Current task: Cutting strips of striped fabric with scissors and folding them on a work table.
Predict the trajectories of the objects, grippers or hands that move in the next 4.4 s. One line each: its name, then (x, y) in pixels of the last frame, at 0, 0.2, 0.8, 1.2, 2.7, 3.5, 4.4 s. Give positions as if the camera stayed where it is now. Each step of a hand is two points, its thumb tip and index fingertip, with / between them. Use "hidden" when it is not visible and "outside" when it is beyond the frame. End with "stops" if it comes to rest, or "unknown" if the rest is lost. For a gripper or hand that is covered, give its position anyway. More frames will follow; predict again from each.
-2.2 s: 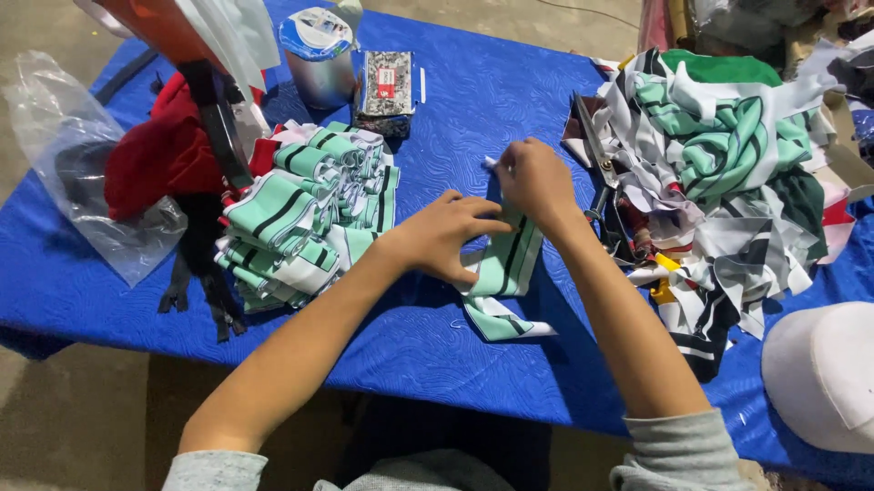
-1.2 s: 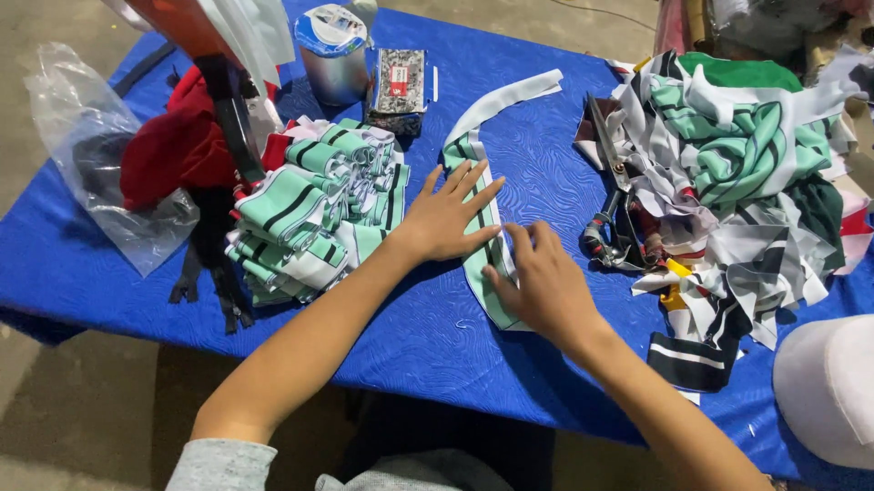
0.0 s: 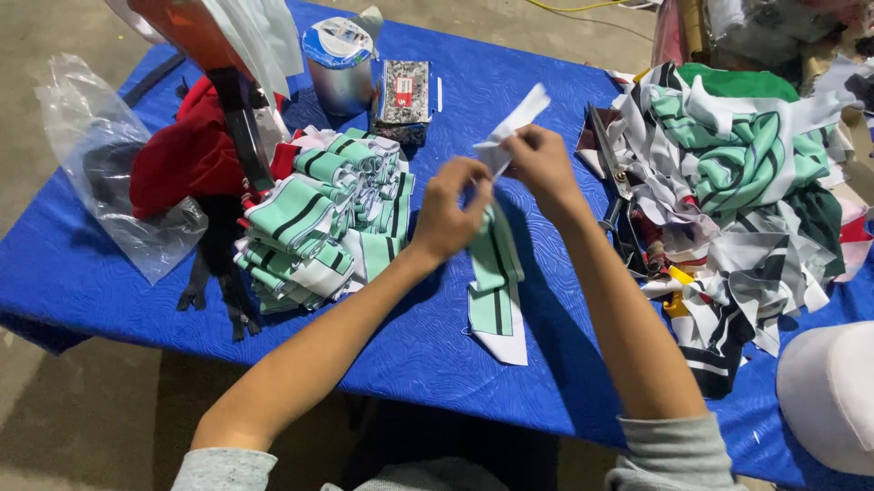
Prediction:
narrow mint striped fabric strip with white back: (494, 243) (508, 226) (499, 270) (492, 265) (485, 165) (502, 218) (482, 216)
left hand: (489, 182)/(493, 182) (454, 140)/(505, 179) (520, 213)/(525, 243) (511, 219)/(510, 172) (504, 218)/(536, 183) (460, 201)/(489, 165) (456, 198)/(489, 161)
right hand: (496, 139)/(498, 139) (522, 153)/(508, 135) (505, 226)/(515, 178) (541, 179)/(536, 187) (533, 247)/(532, 226) (527, 345)/(504, 323) (498, 343)/(494, 343)

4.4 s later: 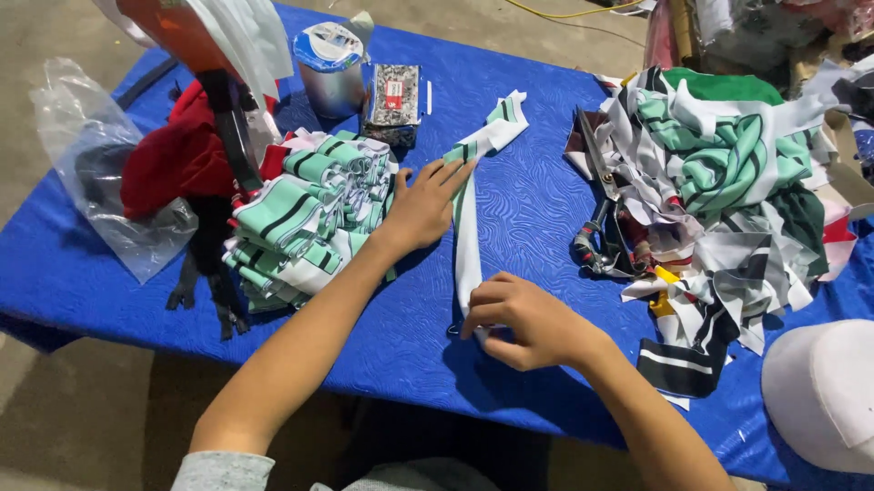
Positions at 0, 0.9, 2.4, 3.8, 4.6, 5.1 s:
narrow mint striped fabric strip with white back: (466, 218) (468, 224) (497, 233) (506, 229) (502, 234) (495, 214)
left hand: (442, 201)/(474, 165) (463, 191)/(441, 139) (501, 279)/(481, 251) (485, 223)/(486, 190) (508, 270)/(504, 214) (494, 242)/(495, 201)
right hand: (479, 342)/(476, 342) (462, 343)/(454, 337) (464, 156)/(476, 157) (527, 106)/(527, 74) (493, 133)/(519, 107) (484, 295)/(490, 265)

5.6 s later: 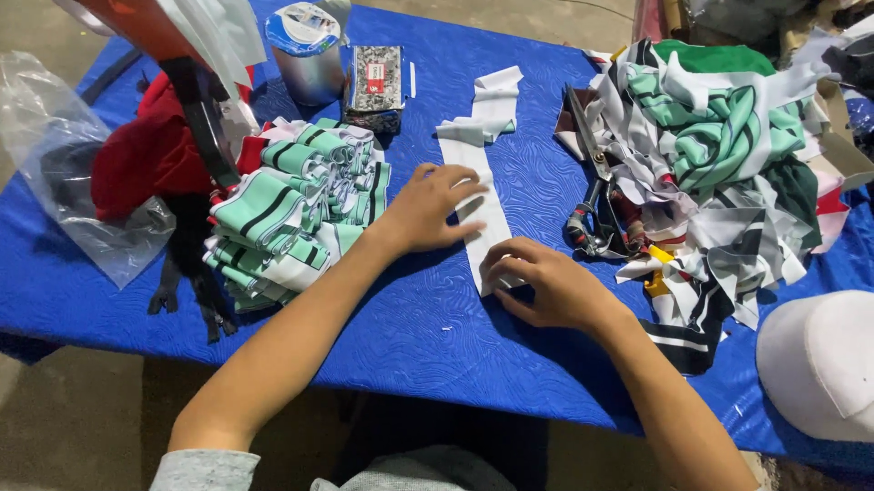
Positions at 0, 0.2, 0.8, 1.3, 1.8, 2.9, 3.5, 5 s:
narrow mint striped fabric strip with white back: (481, 198) (483, 186) (478, 176) (478, 169) (481, 167) (490, 177) stops
left hand: (481, 231)/(483, 192) (490, 241)/(499, 200) (482, 286)/(466, 255) (487, 240)/(479, 230) (484, 244)/(484, 193) (490, 236)/(491, 208) (492, 243)/(496, 210) (493, 211)/(493, 206)
right hand: (493, 293)/(491, 282) (482, 283)/(481, 282) (495, 266)/(483, 225) (496, 266)/(495, 244) (494, 260)/(498, 255) (491, 280)/(493, 253) (498, 263)/(492, 253) (496, 227)/(499, 210)

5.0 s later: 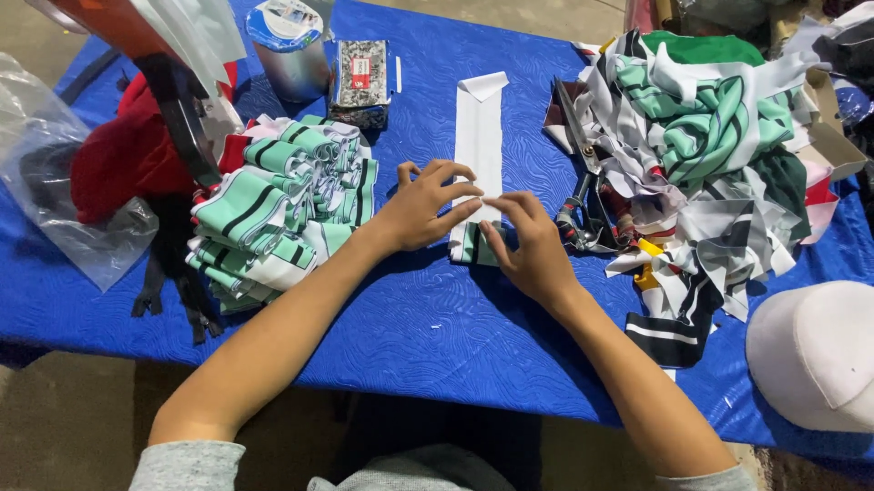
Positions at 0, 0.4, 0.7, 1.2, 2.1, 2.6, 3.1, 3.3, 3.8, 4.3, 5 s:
narrow mint striped fabric strip with white back: (479, 170) (479, 169) (474, 179) (476, 184) (482, 203) (481, 201) (479, 214) stops
left hand: (478, 205)/(480, 200) (472, 229)/(476, 205) (473, 214)/(477, 193) (474, 198)/(479, 196) (477, 220)/(479, 192) (459, 197)/(475, 188) (471, 206)/(476, 188) (472, 206)/(475, 180) (474, 202)/(475, 181) (473, 204)/(471, 182) (475, 196)/(472, 203)
right hand: (482, 221)/(485, 204) (480, 266)/(481, 247) (476, 268)/(482, 261) (485, 220)/(490, 193) (481, 257)/(480, 249) (477, 267)/(477, 240) (468, 285)/(480, 283) (467, 304)/(476, 295) (476, 239)/(477, 215) (474, 267)/(483, 262) (479, 236)/(482, 227)

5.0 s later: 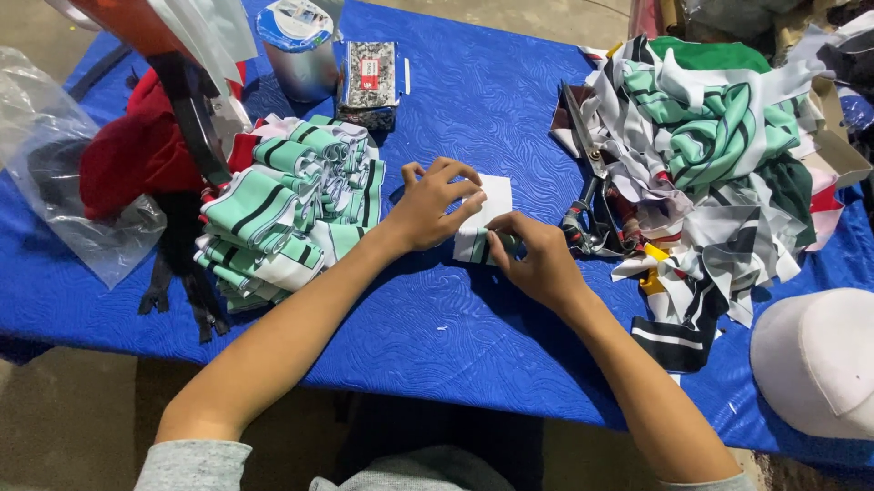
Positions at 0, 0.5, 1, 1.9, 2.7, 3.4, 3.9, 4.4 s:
narrow mint striped fabric strip with white back: (483, 221) (486, 224) (479, 256) (483, 255) (271, 152) (211, 199) (247, 206) (264, 204)
large mint striped fabric piece: (714, 123) (714, 123) (714, 123) (714, 123) (714, 123) (714, 123) (714, 123) (733, 108)
left hand: (483, 197)/(479, 205) (477, 221)/(478, 207) (480, 204)/(478, 205) (482, 258)/(490, 225) (457, 182)/(461, 166) (465, 189)/(472, 168) (478, 208)/(484, 187) (499, 223)/(498, 175)
right hand: (487, 237)/(490, 229) (491, 260)/(494, 237) (488, 266)/(497, 252) (487, 254)/(493, 242) (258, 163)/(262, 140) (213, 187)/(225, 170) (255, 201)/(294, 180) (647, 169)/(697, 144)

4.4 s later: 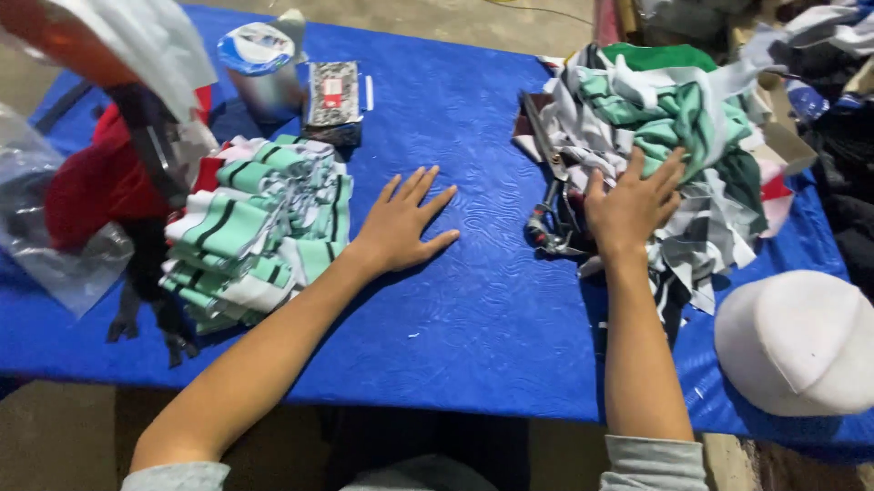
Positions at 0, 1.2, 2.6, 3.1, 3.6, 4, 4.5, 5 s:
large mint striped fabric piece: (672, 120) (436, 186) (449, 190) (446, 194) (461, 191) (461, 191) (469, 179) (491, 167)
left hand: (456, 236)/(454, 190) (426, 196)/(407, 147) (396, 166)/(411, 175) (345, 148)/(362, 171) (309, 137)/(311, 133) (410, 171)/(388, 139) (366, 145)/(278, 106) (381, 173)/(399, 149)
right hand: (595, 179)/(637, 154) (437, 235)/(470, 214) (459, 211)/(467, 164) (504, 186)/(499, 181) (609, 169)/(619, 167) (455, 228)/(436, 200) (593, 170)/(600, 168) (525, 187)/(535, 186)

